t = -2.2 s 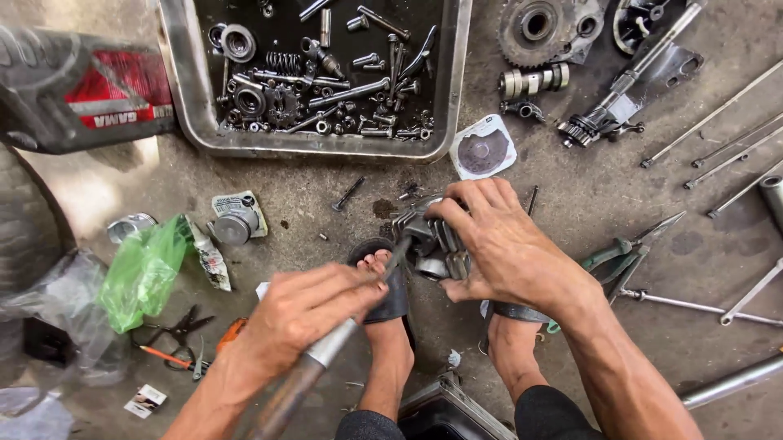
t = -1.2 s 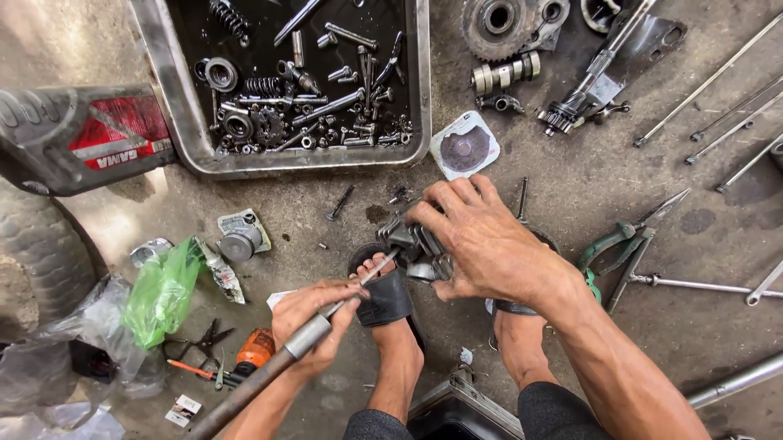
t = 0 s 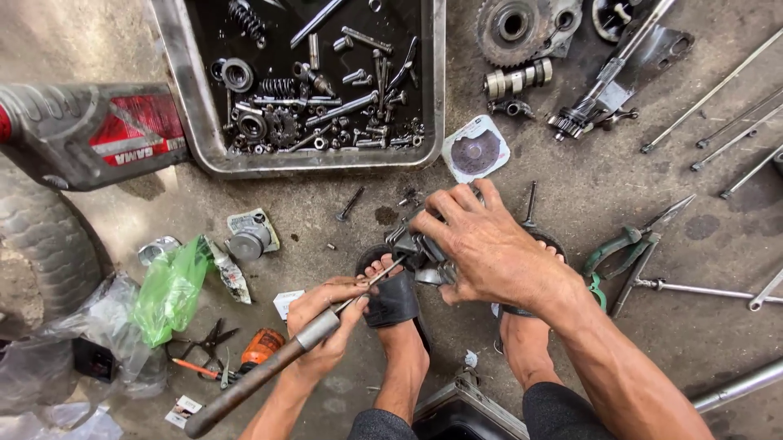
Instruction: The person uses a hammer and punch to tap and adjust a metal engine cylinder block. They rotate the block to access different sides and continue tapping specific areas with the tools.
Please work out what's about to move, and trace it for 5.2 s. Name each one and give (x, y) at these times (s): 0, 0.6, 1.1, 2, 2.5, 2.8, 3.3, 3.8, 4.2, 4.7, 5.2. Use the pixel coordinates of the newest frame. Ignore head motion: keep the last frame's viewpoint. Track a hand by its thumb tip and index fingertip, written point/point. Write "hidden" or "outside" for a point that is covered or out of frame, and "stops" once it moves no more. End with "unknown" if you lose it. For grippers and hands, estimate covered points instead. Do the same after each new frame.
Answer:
finned metal engine cylinder head: (427, 246) (425, 246) (426, 246) (432, 250) (428, 253) (426, 245) (418, 236) (413, 237) (411, 238) (418, 232) (418, 233)
long-handled pointed metal scraper: (316, 330) (324, 345) (322, 335) (342, 335) (341, 331) (329, 359) (325, 352) (331, 355) (339, 361) (332, 340) (344, 316)
left hand: (443, 301)/(441, 290) (407, 297)/(405, 285) (382, 298)/(383, 289) (385, 302)/(386, 293) (377, 295)/(380, 290) (370, 313)/(372, 303) (362, 321)/(368, 294) (361, 314)/(364, 292) (365, 320)/(369, 300) (364, 311)/(373, 288) (375, 287)/(383, 269)
right hand: (448, 300)/(421, 229) (449, 299)/(420, 228) (447, 301)/(420, 232) (454, 304)/(421, 237) (447, 302)/(417, 235) (449, 296)/(409, 222) (438, 289)/(398, 212) (428, 289)/(398, 215) (421, 287)/(398, 220) (434, 284)/(394, 208) (428, 283)/(395, 211)

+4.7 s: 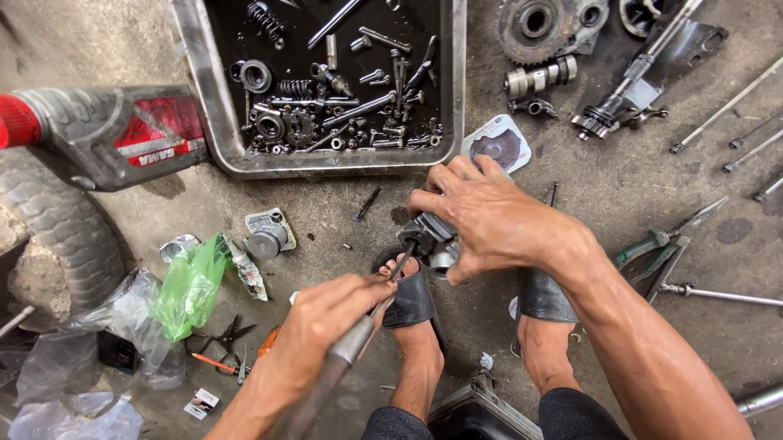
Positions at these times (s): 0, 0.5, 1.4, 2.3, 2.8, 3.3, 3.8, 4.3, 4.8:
finned metal engine cylinder head: (437, 233) (437, 235) (436, 240) (465, 266) (434, 293) (436, 301) (417, 299) stops
long-handled pointed metal scraper: (351, 341) (363, 317) (352, 284) (365, 361) (347, 373) (341, 363) (309, 371) (284, 364) (309, 372)
left hand: (384, 312)/(393, 289) (394, 289)/(403, 271) (388, 260)/(397, 250) (381, 327)/(399, 305) (363, 347)/(379, 336) (369, 351)/(383, 337) (342, 348)/(354, 347) (321, 342)/(332, 342) (336, 350)/(349, 348)
right hand: (452, 287)/(414, 209) (446, 286)/(415, 212) (431, 287)/(412, 192) (468, 284)/(452, 238) (431, 310)/(408, 275) (440, 320)/(415, 282) (422, 317)/(409, 284) (414, 312)/(398, 279) (415, 312)/(398, 281)

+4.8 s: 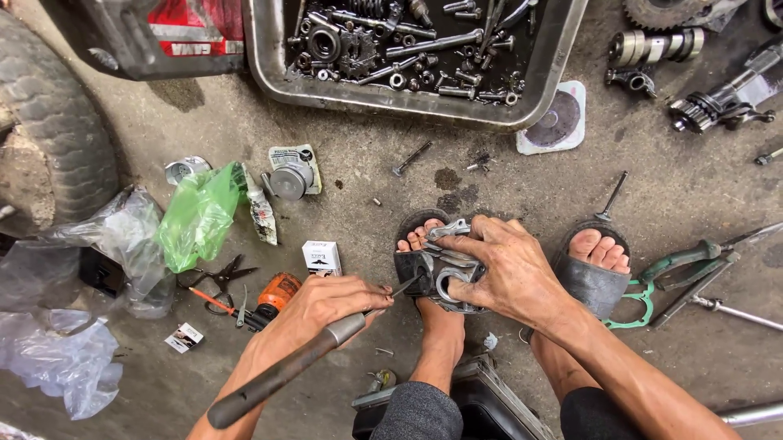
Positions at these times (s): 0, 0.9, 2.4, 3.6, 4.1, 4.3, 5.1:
long-handled pointed metal scraper: (344, 329) (355, 333) (387, 343) (371, 338) (380, 335) (363, 340) (364, 341)
left hand: (376, 309)/(390, 309) (389, 314)/(398, 304) (386, 314)/(410, 305) (365, 316)/(383, 315) (377, 311)/(398, 308) (377, 313)/(395, 307) (392, 317)/(404, 309)
right hand: (455, 281)/(441, 245) (446, 286)/(436, 238) (458, 295)/(450, 248) (456, 286)/(445, 243) (457, 290)/(446, 246) (459, 293)/(448, 249) (463, 295)/(455, 247)

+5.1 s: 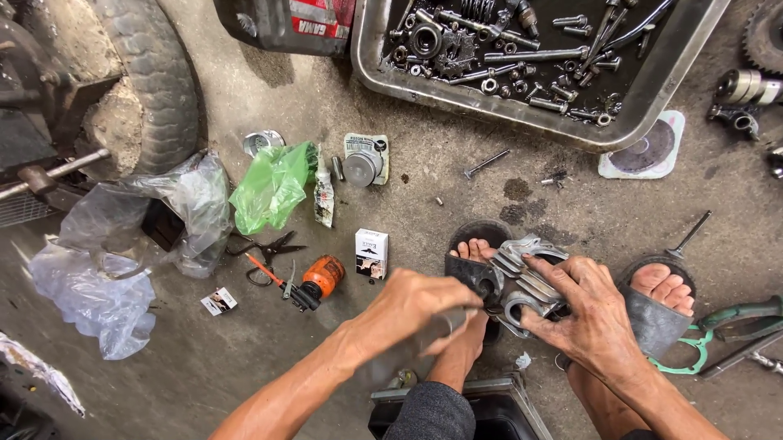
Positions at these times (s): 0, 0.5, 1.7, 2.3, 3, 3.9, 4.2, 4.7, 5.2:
finned metal engine cylinder head: (526, 285) (525, 285) (554, 294) (553, 295) (556, 293) (549, 306) (562, 320) (578, 312) (615, 306)
long-handled pointed metal scraper: (431, 332) (433, 310) (415, 320) (480, 364) (497, 333) (436, 313) (413, 367) (437, 383) (523, 387)
left hand: (461, 315)/(476, 309) (457, 300)/(466, 297) (458, 306)/(462, 302) (493, 327)/(494, 327) (511, 339)/(497, 324) (480, 315)/(486, 318) (466, 348)/(471, 340) (498, 361)/(502, 348) (562, 373)/(565, 367)
right hand: (527, 307)/(528, 258) (526, 310)/(535, 256) (571, 318)/(575, 264) (559, 316)/(566, 261) (544, 321)/(556, 264) (551, 346)/(580, 262) (574, 375)/(596, 279) (616, 304)/(617, 284) (686, 287)/(665, 271)

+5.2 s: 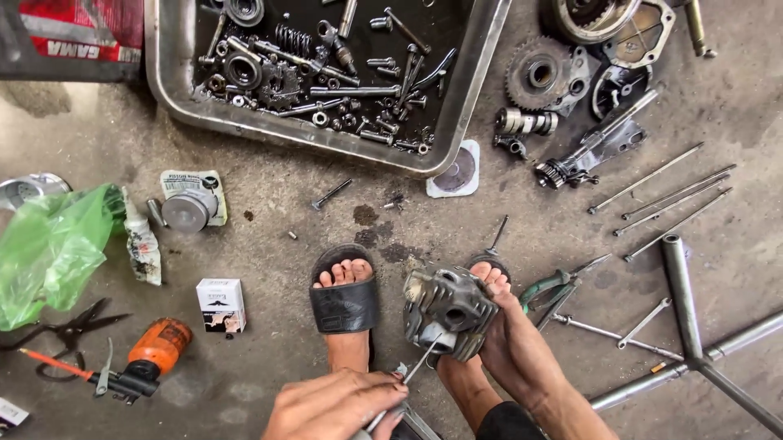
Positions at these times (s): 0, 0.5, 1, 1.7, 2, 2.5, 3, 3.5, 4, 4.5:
finned metal engine cylinder head: (449, 310) (454, 297) (461, 292) (471, 282) (478, 277) (479, 266) (486, 266) (488, 266) (477, 264) (462, 294)
long-handled pointed metal scraper: (371, 428) (432, 412) (399, 398) (378, 364) (395, 410) (480, 378) (466, 382) (471, 403) (466, 368) (385, 350)
left hand: (404, 399)/(405, 394) (424, 369)/(441, 351) (429, 362)/(432, 357) (432, 338)/(436, 331) (450, 372)/(455, 367) (511, 346)/(512, 332) (501, 350)/(507, 340) (502, 359)/(506, 346) (471, 350)/(490, 322) (430, 323)/(434, 316)
right hand: (492, 283)/(478, 272) (491, 302)/(494, 270) (496, 304)/(500, 274) (505, 299)/(489, 281) (512, 298)/(494, 279) (527, 296)/(504, 283) (532, 296)/(510, 277) (534, 295)/(512, 273) (520, 289)/(500, 271) (473, 278)/(477, 236)

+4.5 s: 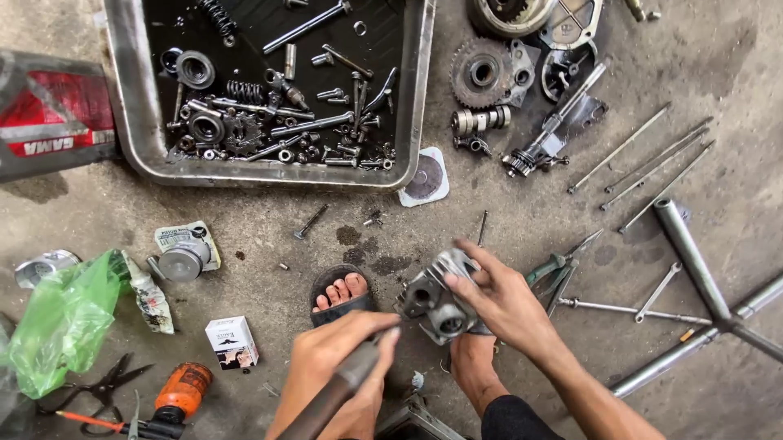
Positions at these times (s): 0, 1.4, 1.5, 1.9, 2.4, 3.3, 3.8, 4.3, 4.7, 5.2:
finned metal engine cylinder head: (443, 297) (480, 272) (482, 267) (479, 259) (478, 260) (487, 250) (465, 225) (471, 221) (467, 224) (463, 226)
long-handled pointed metal scraper: (356, 364) (376, 373) (394, 374) (422, 342) (419, 331) (424, 294) (410, 313) (421, 311) (402, 300) (428, 349)
left hand: (397, 332)/(401, 325) (418, 344)/(434, 326) (430, 337)/(444, 323) (447, 304)/(451, 297) (399, 343)/(429, 306) (462, 284)/(466, 277) (444, 295)/(454, 277) (444, 291)/(460, 276) (432, 278)/(450, 269) (445, 301)/(454, 290)
right hand: (449, 281)/(452, 238) (456, 242)/(442, 245) (455, 233)/(442, 238) (444, 225)/(443, 237) (445, 231)/(439, 237) (461, 216)/(443, 200) (463, 277)/(472, 209) (469, 274)/(482, 210) (469, 274)/(480, 211) (467, 275)/(477, 216)

